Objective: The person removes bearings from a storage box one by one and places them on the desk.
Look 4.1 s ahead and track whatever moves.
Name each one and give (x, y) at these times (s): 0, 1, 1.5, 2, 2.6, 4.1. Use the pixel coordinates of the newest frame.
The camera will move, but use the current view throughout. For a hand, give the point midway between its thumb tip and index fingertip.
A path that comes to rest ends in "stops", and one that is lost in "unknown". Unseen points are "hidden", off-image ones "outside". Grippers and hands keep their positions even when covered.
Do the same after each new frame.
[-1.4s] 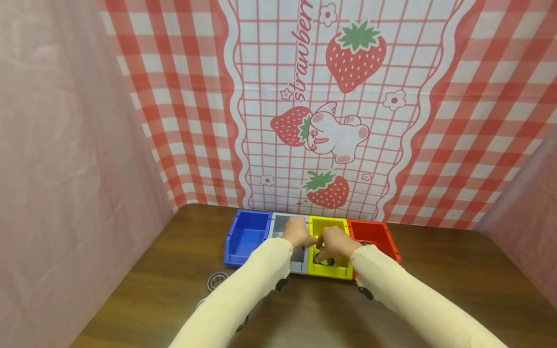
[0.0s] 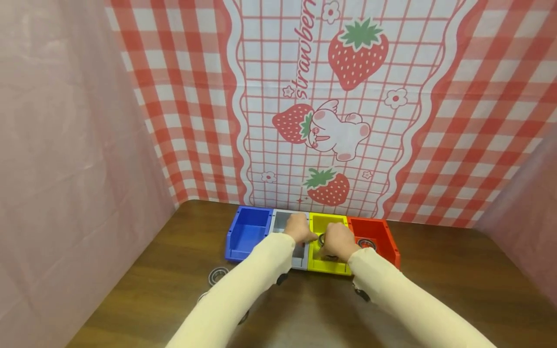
right hand: (329, 249) (316, 290) (314, 298) (313, 295) (327, 254) (326, 244)

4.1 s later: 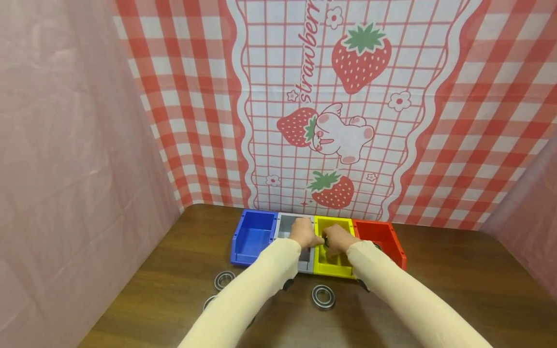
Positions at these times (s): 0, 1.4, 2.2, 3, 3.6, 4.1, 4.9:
steel ball bearing with black seal: (328, 241) (330, 243) (337, 275) (325, 326) (321, 333) (325, 331) (325, 331)
left hand: (322, 237) (323, 237) (323, 236) (322, 235) (322, 235) (324, 239) (360, 231)
right hand: (331, 246) (331, 246) (336, 277) (324, 326) (318, 335) (337, 319) (376, 260)

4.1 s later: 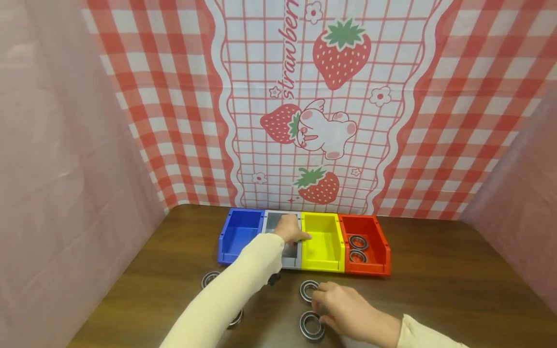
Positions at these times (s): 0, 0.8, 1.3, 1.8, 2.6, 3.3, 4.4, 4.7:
steel ball bearing with black seal: (358, 256) (358, 256) (356, 254) hidden hidden (358, 246) (348, 289) (344, 292)
left hand: (310, 236) (345, 226) (351, 239) stops
right hand: (323, 314) (361, 254) stops

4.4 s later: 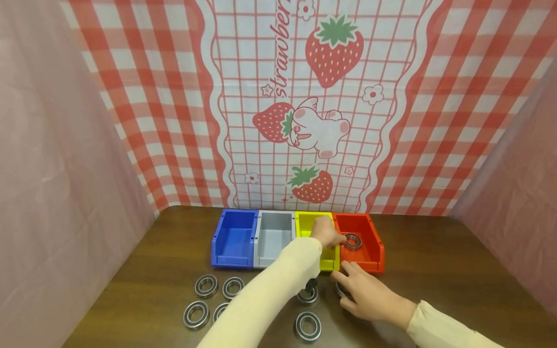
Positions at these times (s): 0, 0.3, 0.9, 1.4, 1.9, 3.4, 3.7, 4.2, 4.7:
steel ball bearing with black seal: (352, 242) (352, 242) (352, 242) (352, 242) (352, 242) hidden hidden (354, 244) (358, 253)
right hand: (341, 288) (337, 291) (334, 294) (354, 288) (358, 251) (348, 242) (349, 241) (355, 243) (357, 253)

